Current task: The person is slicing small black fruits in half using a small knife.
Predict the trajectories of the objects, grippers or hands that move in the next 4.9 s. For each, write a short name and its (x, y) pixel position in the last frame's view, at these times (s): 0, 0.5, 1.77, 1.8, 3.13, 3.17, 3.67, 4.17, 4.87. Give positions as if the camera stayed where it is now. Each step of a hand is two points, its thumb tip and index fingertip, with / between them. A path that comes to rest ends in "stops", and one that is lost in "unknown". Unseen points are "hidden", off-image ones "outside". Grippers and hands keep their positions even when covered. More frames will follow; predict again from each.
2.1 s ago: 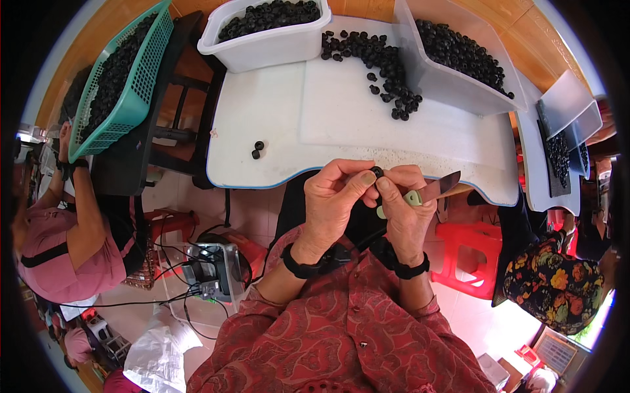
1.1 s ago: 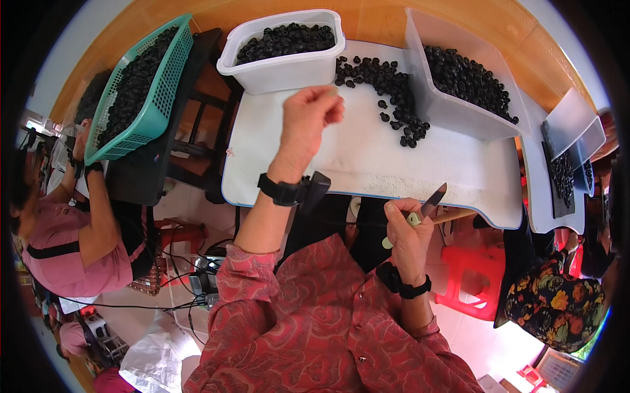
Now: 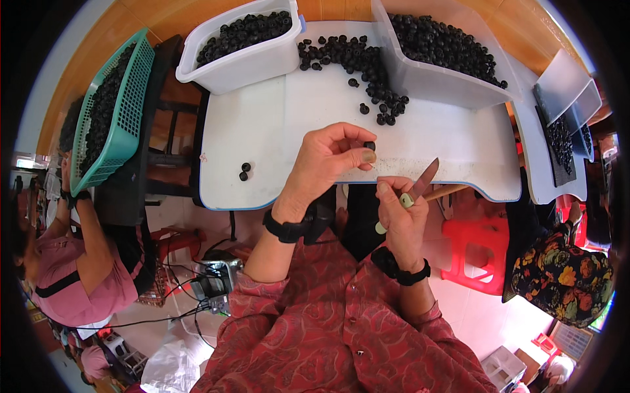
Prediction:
small knife with pale green handle: (411, 196) (411, 195) (371, 207) (371, 207) (390, 200) (390, 201) (373, 210) (378, 201) (386, 199)
small black fruit: (369, 146) (369, 179) (365, 192) (365, 192) (362, 193) (362, 193) (366, 196) (366, 194) (359, 188)
left hand: (370, 152)/(372, 139) (367, 185)/(371, 168) (355, 195)/(365, 181) (355, 196)/(365, 182) (353, 193)/(362, 181) (353, 193)/(362, 181) (356, 200)/(366, 186) (358, 198)/(366, 184) (347, 188)/(358, 176)
right hand: (384, 186)/(382, 185) (384, 184)/(380, 181) (367, 201)/(371, 185) (367, 201)/(371, 185) (370, 197)/(366, 189) (369, 198)/(367, 189) (365, 205)/(367, 186) (364, 197)/(365, 181) (370, 192)/(368, 188)

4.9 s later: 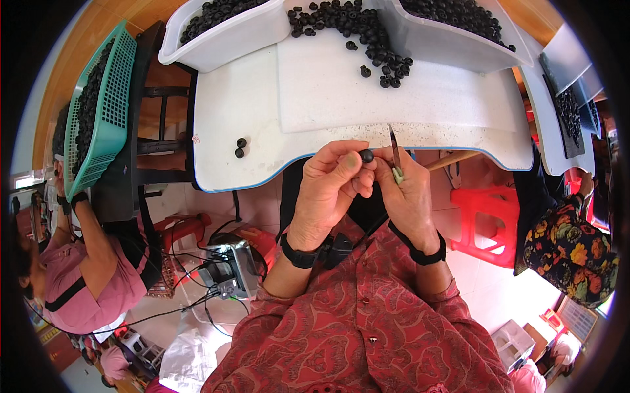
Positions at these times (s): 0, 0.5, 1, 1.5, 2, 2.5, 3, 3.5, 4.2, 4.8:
small knife with pale green handle: (397, 167) (379, 177) (376, 178) (376, 178) (372, 169) (377, 178) (372, 171) (405, 178) (374, 180) (366, 182)
small black fruit: (366, 156) (366, 158) (367, 161) (369, 162) (369, 170) (368, 160) (369, 165) (363, 160) (354, 166) hidden
left hand: (353, 157)/(364, 142) (355, 164)/(361, 147) (355, 168)/(362, 146) (356, 168)/(364, 153) (360, 171)/(366, 160) (353, 162)/(365, 150) (357, 167)/(363, 156) (353, 161)/(359, 150) (342, 163)/(353, 155) unknown
right hand: (379, 160)/(376, 156) (377, 168)/(378, 154) (372, 171)/(377, 155) (371, 173)/(380, 152) (377, 168)/(381, 158) (373, 171)/(378, 156) (375, 171)/(381, 153) (369, 169)/(371, 156) (374, 176)/(370, 159) (365, 178)/(363, 154)

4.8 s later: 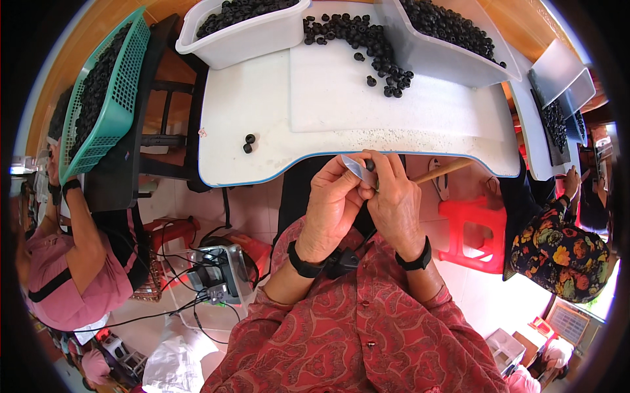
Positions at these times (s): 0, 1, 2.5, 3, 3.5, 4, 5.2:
small knife with pale green handle: (371, 180) (373, 179) (385, 172) (373, 175) (371, 181) (370, 174) (395, 142)
small black fruit: hidden (371, 165) (362, 167) (362, 165) (358, 160) (354, 156) hidden
right hand: (370, 177)/(369, 153) (370, 178)/(371, 158) (374, 178)/(367, 172) (368, 175)/(366, 169) (369, 181)/(366, 172) (363, 167)/(362, 152) (393, 139)/(395, 139)

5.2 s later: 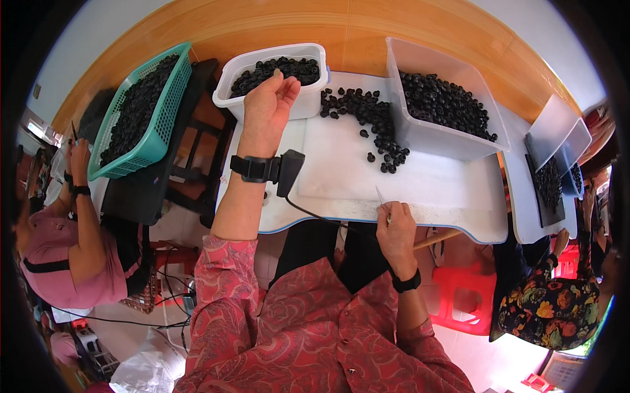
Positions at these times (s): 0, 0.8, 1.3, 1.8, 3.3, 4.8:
loose pile of black fruits: (371, 116) (375, 117) (376, 123) (375, 125) (376, 130) (377, 159)
left hand: (281, 74)/(285, 75) (351, 115)/(344, 109) (363, 90)/(346, 87) (358, 107)/(347, 107) (363, 139)/(351, 133) (389, 135)/(388, 132)

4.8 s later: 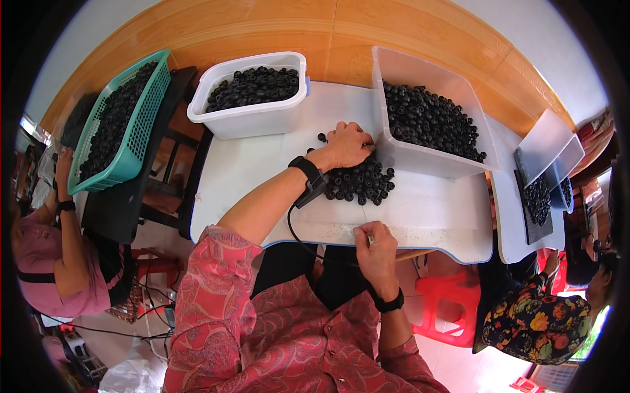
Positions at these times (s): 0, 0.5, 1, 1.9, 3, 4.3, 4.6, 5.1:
small knife with pale green handle: (369, 234) (371, 233) (373, 232) (394, 230) (386, 243) (372, 261) (340, 264) (332, 265)
small black fruit: hidden hidden hidden (334, 201) (356, 230) (326, 250) stops
left hand: (370, 151)/(370, 147) (365, 144)/(366, 141) (341, 149)/(345, 146) (333, 206)/(328, 199) (340, 232)/(350, 225) (320, 252)/(330, 241) (310, 249)/(323, 240) (313, 254)/(326, 245)
right hand: (360, 230)/(365, 230) (361, 229)/(366, 230) (361, 228)/(367, 231) (375, 226)/(382, 222) (364, 238)/(362, 234) (345, 256)/(343, 258) (340, 260)/(336, 243) (330, 265)/(333, 242)

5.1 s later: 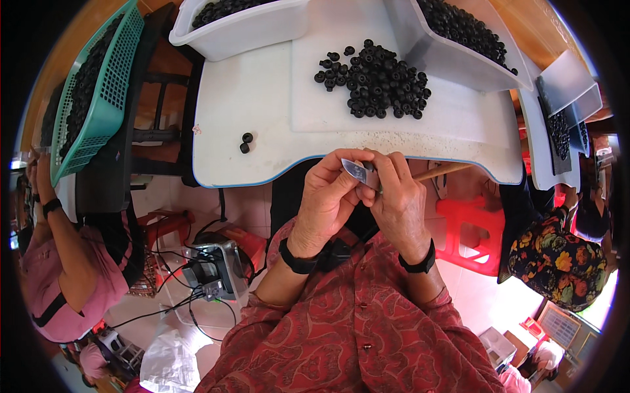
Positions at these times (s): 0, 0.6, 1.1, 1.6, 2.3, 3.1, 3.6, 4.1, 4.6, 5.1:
small knife with pale green handle: (373, 181) (378, 173) (380, 178) (375, 184) (382, 162) (406, 181) (408, 184) (411, 181) (408, 178) (376, 188)
small black fruit: (367, 166) (375, 180) (367, 172) (370, 169) (383, 189) (364, 166) (364, 169) (368, 173) (371, 176) (364, 172)
left hand: (354, 168)/(367, 156) (362, 174)/(368, 167) (356, 164)/(366, 158) (357, 170)/(366, 161) (371, 184)/(378, 177) (355, 168)/(362, 161) (354, 168)/(358, 158) (357, 170)/(365, 160) (359, 175)/(366, 165) (353, 174)/(361, 162)
right hand: (369, 182)/(373, 153) (376, 177)/(373, 159) (379, 177)/(374, 160) (373, 182)/(374, 156) (387, 173)/(384, 163) (373, 173)/(378, 167) (375, 175)/(377, 165) (376, 176)/(379, 170) (383, 170)/(383, 170) (377, 183)/(375, 164)

